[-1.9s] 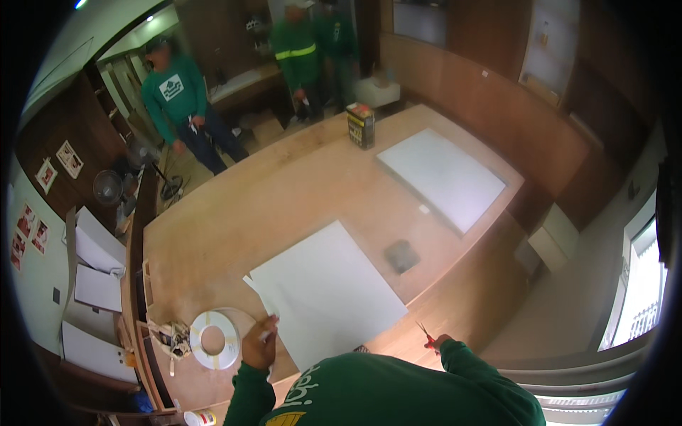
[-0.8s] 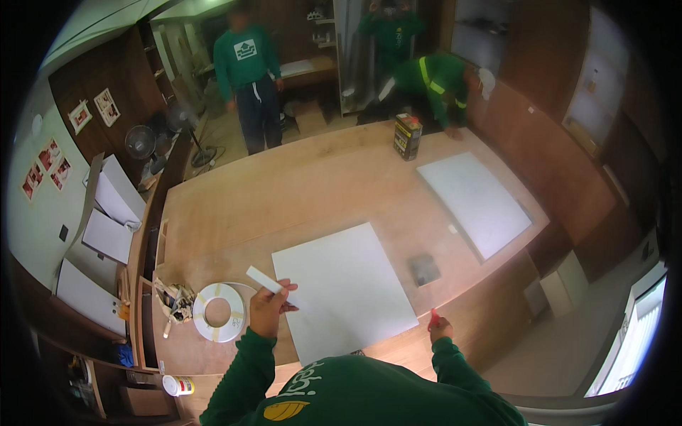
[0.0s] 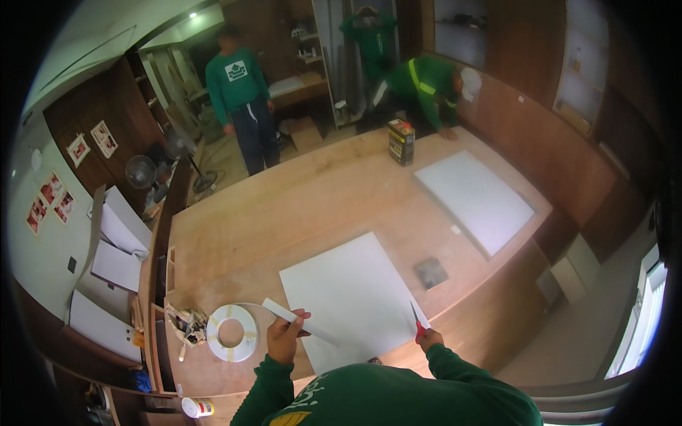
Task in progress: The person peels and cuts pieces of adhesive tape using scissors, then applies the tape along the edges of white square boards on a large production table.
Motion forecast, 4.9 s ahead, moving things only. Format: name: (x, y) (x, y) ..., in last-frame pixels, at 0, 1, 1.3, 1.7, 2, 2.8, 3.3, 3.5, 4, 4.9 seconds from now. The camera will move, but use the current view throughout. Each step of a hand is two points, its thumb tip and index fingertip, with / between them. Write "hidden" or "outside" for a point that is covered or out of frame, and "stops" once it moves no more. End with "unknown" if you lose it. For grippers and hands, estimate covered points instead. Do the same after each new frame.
red-handled scissors: (419, 326) (443, 332) (437, 334) (438, 333) (443, 332) (492, 273) (490, 270) (487, 270) (516, 250) (540, 243)
cut strip of white edge tape: (297, 321) (312, 322) (311, 327) (314, 326) (319, 324) (314, 316) (316, 314) (317, 313) (321, 318) (318, 319)
left hand: (300, 319)/(302, 312) (311, 320)/(314, 313) (312, 323)/(316, 317) (315, 324)/(319, 317) (319, 322)/(323, 315) (319, 316)/(322, 308) unknown
right hand: (419, 336)/(424, 336) (440, 343)/(443, 344) (435, 344)/(438, 346) (435, 344)/(439, 346) (440, 342)/(441, 344) (493, 271)/(491, 269) (483, 276)/(480, 276) (482, 276)/(478, 275) (508, 258)/(504, 257) (528, 248)/(524, 247)

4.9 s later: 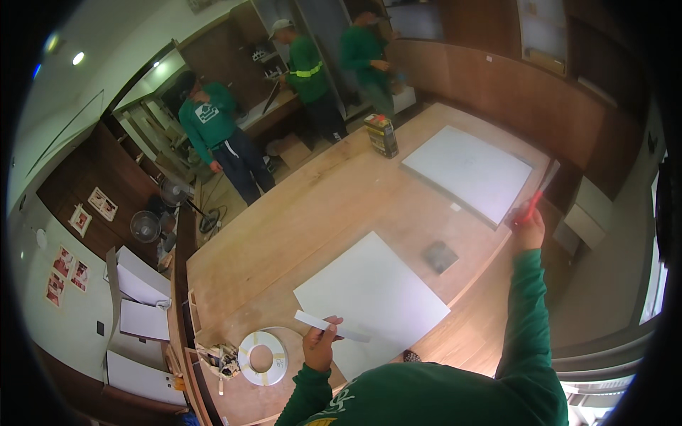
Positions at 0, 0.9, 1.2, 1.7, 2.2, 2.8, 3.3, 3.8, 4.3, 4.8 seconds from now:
red-handled scissors: (536, 198) (476, 322) (477, 323) (480, 325) (482, 328) (481, 330) (475, 331) (477, 332) (480, 334) (532, 294)
cut strip of white edge tape: (328, 327) (353, 300) (276, 266) (277, 283) (216, 283) (300, 338) (312, 342) (320, 343) (325, 350) (319, 356)
left hand: (332, 326)/(335, 318) (344, 313)/(344, 312) (396, 326)/(391, 316) (403, 328)/(390, 319) (274, 327)/(272, 323) (305, 356)/(310, 351) (316, 358)/(321, 354) (324, 358)/(328, 354) (328, 361)/(332, 357) (318, 372)/(324, 367)
right hand: (525, 206)/(520, 206) (476, 330)/(480, 335) (479, 337)/(484, 342) (490, 340)/(494, 345) (479, 335)/(484, 340) (477, 339)/(482, 344) (472, 339)/(476, 345) (474, 339)/(476, 330) (476, 340)/(482, 345) (527, 293)/(522, 300)

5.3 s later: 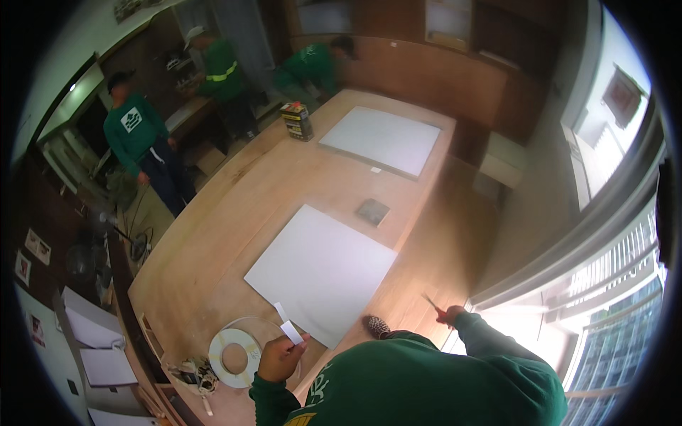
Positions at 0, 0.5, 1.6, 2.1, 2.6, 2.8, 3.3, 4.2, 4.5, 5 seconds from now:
red-handled scissors: (438, 310) (444, 328) (463, 337) (477, 332) (501, 322) (501, 322) (502, 326) (494, 321) (480, 285) (489, 266)
cut strip of white edge tape: (290, 330) (304, 332) (326, 325) (389, 297) (449, 282) (459, 282) (467, 274) (434, 283) (439, 281) (449, 283)
left hand: (304, 346)/(306, 338) (317, 349)/(318, 342) (337, 342)/(341, 335) (399, 316)/(400, 310) (461, 297)/(460, 292) (469, 297)/(468, 291) (466, 274)/(464, 269) (447, 300)/(447, 298) (454, 294)/(450, 291) (469, 282)/(470, 294)
right hand: (437, 319)/(447, 322) (440, 334)/(448, 341) (458, 342)/(465, 351) (473, 338)/(477, 345) (496, 327)/(501, 331) (496, 328)/(500, 332) (496, 330)/(501, 334) (490, 325)/(492, 328) (482, 294)/(481, 295) (490, 279)/(485, 282)

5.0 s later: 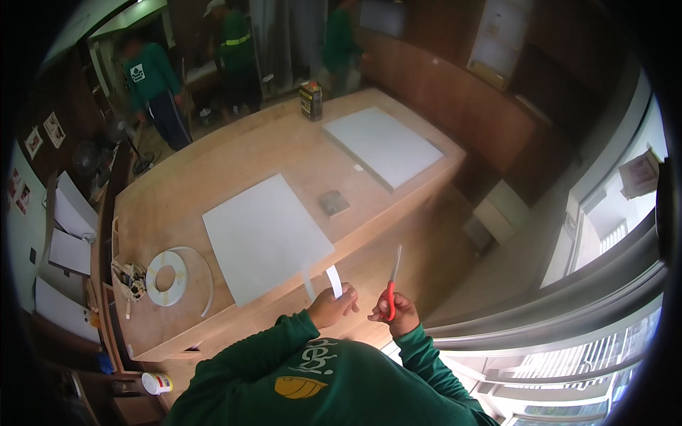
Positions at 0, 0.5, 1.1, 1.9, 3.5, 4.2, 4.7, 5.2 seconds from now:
red-handled scissors: (391, 289) (395, 286) (358, 276) (249, 246) (202, 248) (197, 241) stops
cut strip of white edge tape: (335, 281) (362, 281) (334, 278) (196, 281) (186, 250) (151, 232) (156, 221) (198, 199)
left hand: (356, 291)/(354, 305) (376, 297)/(377, 303) (349, 297)/(348, 291) (249, 260)/(251, 255) (196, 250)/(195, 245) (190, 233)/(186, 236) (201, 237)/(198, 237) (206, 223)/(210, 227)
right hand: (385, 302)/(381, 303) (386, 301)/(381, 296) (354, 294)/(348, 288) (251, 262)/(253, 255) (357, 357)/(363, 360) (335, 331)/(343, 334) (355, 360)/(361, 361) (322, 312)/(326, 322)

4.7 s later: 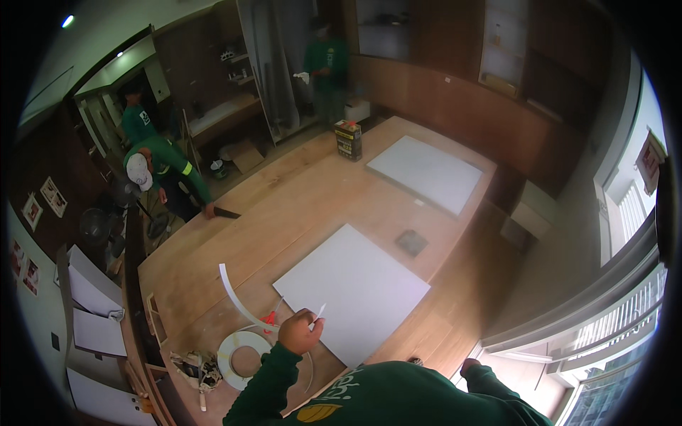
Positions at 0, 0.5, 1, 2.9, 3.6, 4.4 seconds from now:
cut strip of white edge tape: (252, 317) (332, 287) (398, 292) (483, 235) (480, 247) (489, 231)
left hand: (321, 320)/(315, 321) (359, 311)/(360, 312) (375, 251)/(387, 263) (434, 250)/(434, 252) (495, 246)/(494, 245) (511, 248)/(511, 241)
right hand: (458, 375)/(463, 374) (438, 345)/(442, 352) (408, 318)/(406, 302) (518, 233)/(516, 232) (505, 253)/(499, 255) (511, 241)/(508, 255)

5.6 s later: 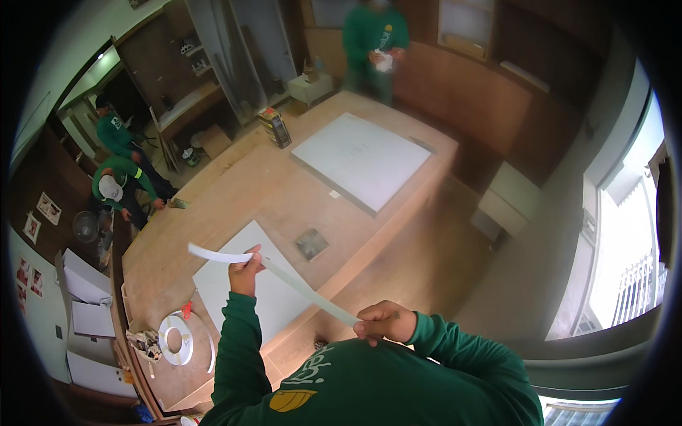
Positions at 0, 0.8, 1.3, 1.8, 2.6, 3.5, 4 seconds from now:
cut strip of white edge tape: (279, 273) (289, 298) (291, 297) (297, 298) (358, 280) (380, 284) (369, 284)
left hand: (256, 254)/(258, 247) (218, 252)/(220, 247) (216, 253)/(220, 252) (216, 258)/(220, 257) (259, 290)/(257, 281) (379, 293)/(381, 293) (361, 286)/(359, 292)
right hand: (358, 327)/(364, 339) (367, 337)/(376, 348) (374, 331)/(384, 341) (381, 327)/(390, 336) (424, 268)/(427, 272) (383, 290)/(387, 289) (379, 286)/(393, 291)

